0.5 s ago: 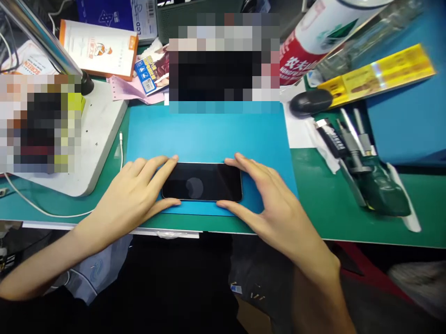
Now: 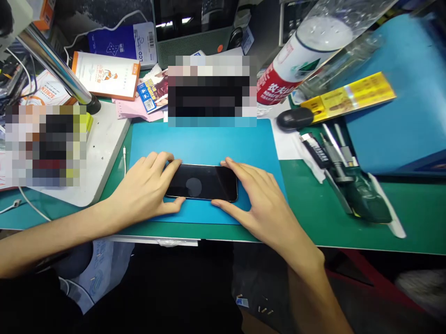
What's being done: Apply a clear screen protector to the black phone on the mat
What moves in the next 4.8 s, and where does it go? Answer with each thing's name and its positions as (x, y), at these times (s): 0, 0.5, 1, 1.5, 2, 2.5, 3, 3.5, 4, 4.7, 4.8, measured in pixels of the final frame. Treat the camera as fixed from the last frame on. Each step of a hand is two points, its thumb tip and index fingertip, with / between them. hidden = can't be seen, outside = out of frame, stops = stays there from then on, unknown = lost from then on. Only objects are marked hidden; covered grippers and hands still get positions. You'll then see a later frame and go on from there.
black phone with silver edge: (201, 182) (199, 176) (185, 180) (199, 187) (197, 181) stops
left hand: (180, 194)/(179, 162) (185, 189)/(178, 129) (184, 162)/(186, 153) (192, 174)/(206, 165) (171, 140)/(172, 108) (172, 121)/(166, 63) (184, 126)/(178, 66) (178, 127)/(174, 67) (182, 129)/(178, 70) (174, 125)/(173, 74) (172, 122)/(171, 72)
right hand: (213, 201)/(224, 158) (199, 193)/(206, 157) (221, 191)/(212, 167) (205, 204)/(208, 162) (244, 130)/(240, 105) (232, 114)/(228, 89) (257, 89)/(250, 83) (247, 97)/(246, 85) (251, 96)/(250, 87) (241, 100)/(239, 77) (241, 98)/(239, 74)

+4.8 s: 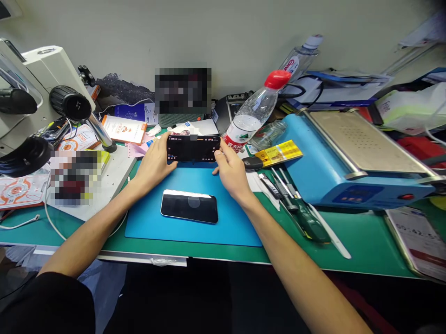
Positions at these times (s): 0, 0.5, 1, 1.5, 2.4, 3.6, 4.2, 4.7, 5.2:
left hand: (171, 161)/(172, 133) (169, 158)/(170, 131) (166, 160)/(169, 131) (175, 202)/(177, 181) (170, 214)/(175, 201) (170, 216)/(177, 201) stops
right hand: (216, 151)/(215, 136) (210, 148)/(205, 138) (211, 151)/(207, 137) (213, 197)/(210, 175) (211, 218)/(209, 198) (199, 216)/(187, 207) (180, 216)/(186, 208) stops

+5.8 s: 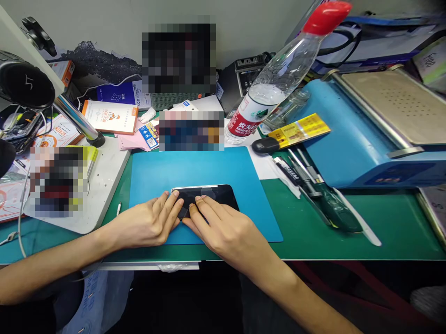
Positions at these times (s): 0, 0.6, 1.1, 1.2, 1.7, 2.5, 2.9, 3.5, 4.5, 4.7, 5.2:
left hand: (174, 218)/(181, 202) (174, 218)/(182, 201) (174, 218)/(182, 202) (174, 217)/(182, 201) (174, 218)/(182, 202) (186, 228)/(193, 191) (189, 226)/(187, 186) (184, 221)/(186, 189) (186, 219)/(184, 180) (186, 219)/(185, 178) (184, 220)/(185, 174)
right hand: (186, 218)/(193, 206) (185, 219)/(190, 203) (186, 218)/(191, 203) (186, 218)/(190, 203) (186, 218)/(191, 203) (185, 219)/(190, 203) (187, 217)/(192, 203) (195, 217)/(198, 195) (221, 214)/(221, 180) (221, 215)/(221, 181) (226, 214)/(226, 180)

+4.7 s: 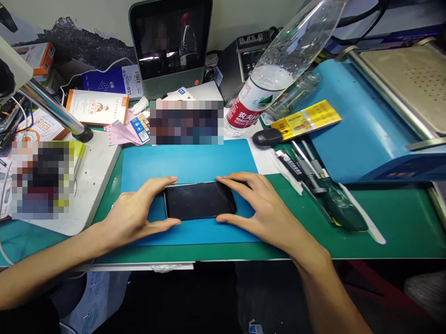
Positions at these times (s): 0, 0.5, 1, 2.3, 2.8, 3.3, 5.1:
clear screen protector: (202, 199) (205, 199) (210, 202) (137, 179) (136, 182) (135, 186) (135, 186)
left hand: (178, 220)/(176, 177) (176, 221)/(175, 173) (176, 217)/(182, 177) (144, 179)/(153, 154) unknown
right hand: (216, 214)/(217, 178) (221, 214)/(222, 177) (222, 217)/(228, 180) (217, 212)/(243, 158) (337, 203)/(317, 194) (304, 209)/(285, 204) outside

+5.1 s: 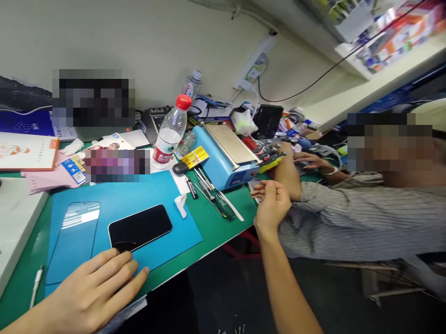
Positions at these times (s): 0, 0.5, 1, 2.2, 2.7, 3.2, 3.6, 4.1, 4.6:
yellow squeeze bottle: (270, 165) (280, 164) (294, 163) (206, 224) (295, 167) (272, 172) stops
long yellow box: (195, 158) (195, 158) (195, 158) (195, 158) (195, 158) (195, 158) (191, 160) (189, 205) (144, 265)

